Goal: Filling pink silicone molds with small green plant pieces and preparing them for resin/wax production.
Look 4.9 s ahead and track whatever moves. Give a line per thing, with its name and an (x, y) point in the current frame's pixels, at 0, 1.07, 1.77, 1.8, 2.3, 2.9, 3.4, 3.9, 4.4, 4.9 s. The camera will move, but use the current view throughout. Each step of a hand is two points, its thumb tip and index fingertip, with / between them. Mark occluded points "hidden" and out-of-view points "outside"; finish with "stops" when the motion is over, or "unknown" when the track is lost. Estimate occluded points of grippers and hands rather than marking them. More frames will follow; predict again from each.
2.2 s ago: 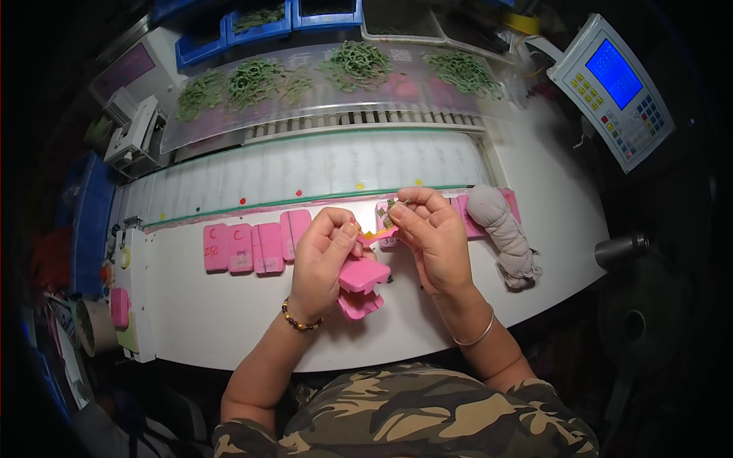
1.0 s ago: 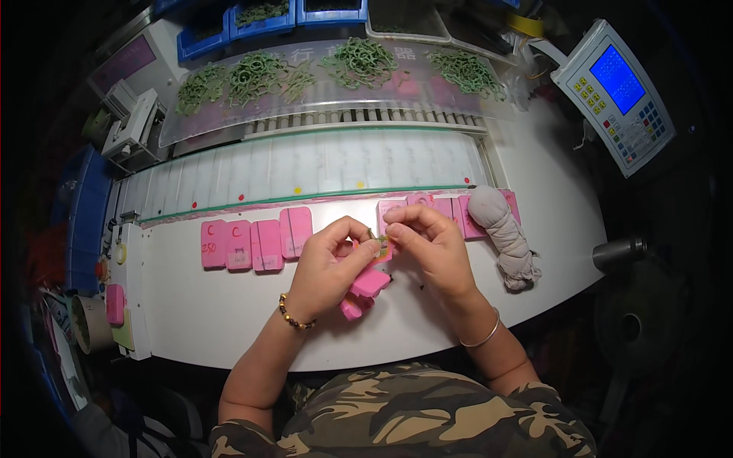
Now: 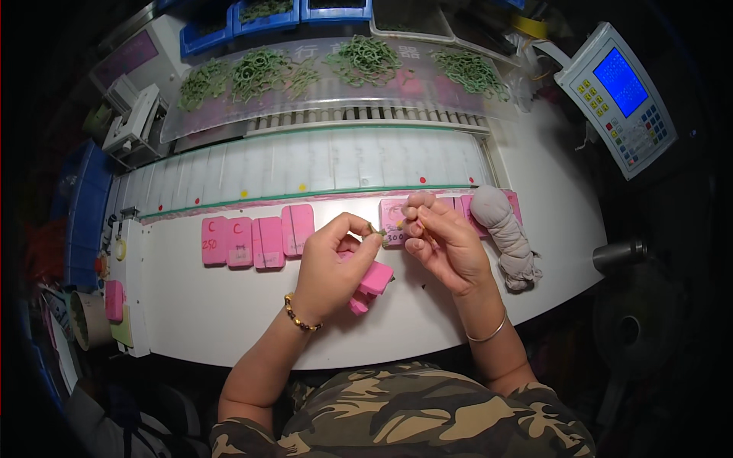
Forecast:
pink two-part silicone mold: (369, 285) (361, 280) (362, 285) (362, 285) (362, 287) (347, 278) (332, 304) (86, 347) (170, 286) (362, 244)
small green wax piece: (373, 230) (372, 238) (374, 243) (374, 244) (375, 247) (381, 228) (351, 246) hidden hidden hidden
left hand: (375, 238)/(370, 238) (370, 247)/(364, 244) (372, 246)/(367, 241) (372, 246)/(368, 241) (367, 249)/(368, 246) (353, 230)/(357, 227) (335, 251)/(335, 252) (66, 318)/(69, 319) (136, 239)/(156, 236) (341, 194)/(375, 205)
right hand: (424, 207)/(409, 199) (379, 237)/(386, 231) (381, 234)/(387, 234) (379, 236)/(385, 235) (377, 241)/(388, 240) (394, 214)/(397, 217) (362, 226)/(363, 228) (410, 209)/(402, 195) (416, 221)/(410, 205) (383, 278)/(369, 250)

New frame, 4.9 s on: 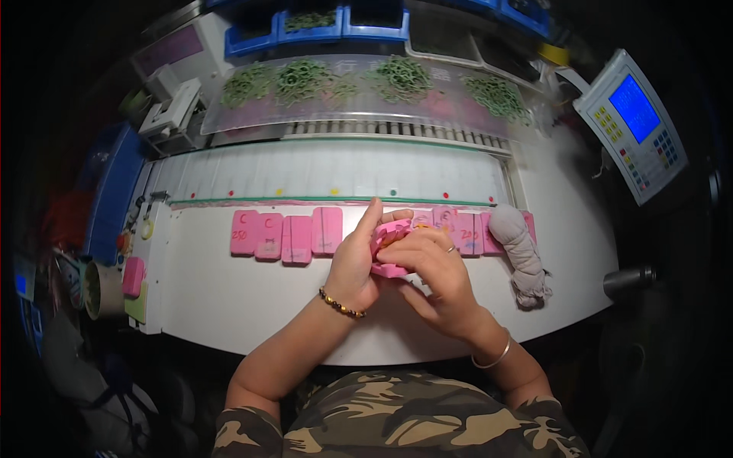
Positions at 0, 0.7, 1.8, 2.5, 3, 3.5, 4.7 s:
pink two-part silicone mold: (387, 248) (368, 258) (374, 278) (339, 249) (340, 246) (330, 246) (367, 273)
orange and pink mold insert: (421, 226) (421, 226) (421, 226) (421, 226) (421, 226) hidden (408, 255)
gray cloth powder pouch: (519, 251) (519, 251) (401, 244) (414, 255) (403, 291) (466, 236) (491, 246)
left hand: (371, 201)/(402, 215) (352, 205)/(395, 227) (355, 208)/(391, 220) (285, 222)/(334, 193) (287, 242)/(336, 197) (273, 225)/(324, 200) (329, 226)/(373, 238)
right hand: (404, 281)/(395, 253) (487, 257)/(496, 221) (425, 258)/(392, 224) (426, 286)/(396, 252) (425, 310)/(390, 282) (473, 251)/(449, 221) (421, 244)/(418, 234)

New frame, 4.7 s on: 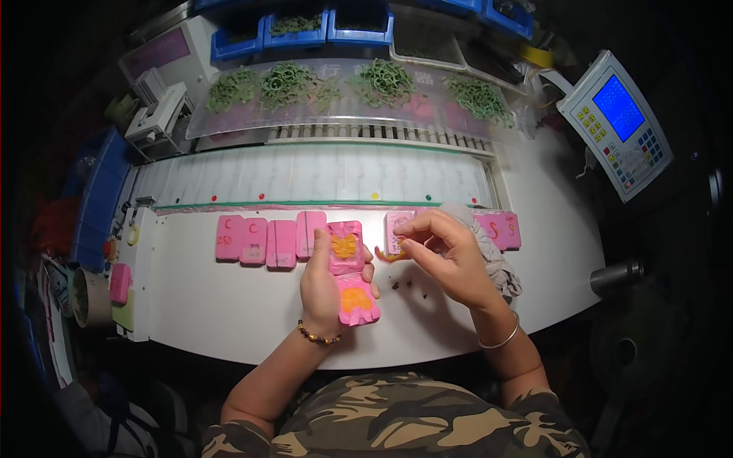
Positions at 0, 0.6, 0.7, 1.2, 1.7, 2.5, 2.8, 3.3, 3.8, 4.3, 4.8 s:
pink two-part silicone mold: (352, 275) (370, 287) (373, 289) (378, 295) (382, 294) (394, 273) (387, 266) (392, 268) (392, 273) (392, 283) (395, 275)
orange and pink mold insert: (392, 255) (368, 263) (371, 266) (375, 272) (377, 276) (393, 258) (387, 254) (388, 251) (388, 254) (390, 265) (388, 269)
left hand: (313, 229)/(357, 240) (330, 238)/(381, 258) (335, 238)/(386, 260) (340, 245)/(391, 261) (349, 244)/(385, 258) (383, 263)/(382, 243) (378, 261)/(381, 239) (385, 266)/(373, 232) (380, 268)/(364, 229) (380, 276)/(370, 237) (380, 278)/(375, 246)
right hand: (406, 245)/(401, 235) (379, 268)/(384, 257) (382, 266)/(388, 253) (389, 266)/(384, 252) (384, 270)/(382, 255) (405, 251)/(399, 231) (398, 258)/(394, 235) (397, 260)/(398, 233) (393, 270)/(398, 239) (390, 280)/(398, 244) (397, 268)/(394, 246)

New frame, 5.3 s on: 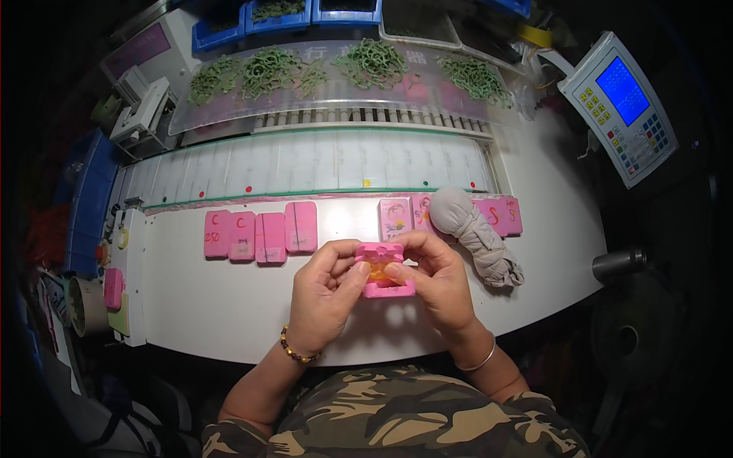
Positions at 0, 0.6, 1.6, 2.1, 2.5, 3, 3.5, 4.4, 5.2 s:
pink two-part silicone mold: (384, 271) (381, 271) (379, 286) (377, 286) (376, 287) (374, 288) (375, 288) (376, 291) (376, 270)
left hand: (365, 267)/(365, 246) (363, 267)/(364, 251) (369, 283)/(356, 243) (369, 286)/(350, 242) (367, 284)/(350, 248) (363, 283)/(345, 252) (370, 283)/(351, 246) (373, 288)/(353, 252) (361, 264)/(360, 248)
right hand: (390, 268)/(387, 244) (386, 277)/(386, 250) (382, 278)/(382, 247) (380, 284)/(376, 254) (378, 280)/(378, 256) (376, 283)/(376, 258) (382, 280)/(382, 251) (384, 281)/(380, 258) (395, 261)/(381, 245)

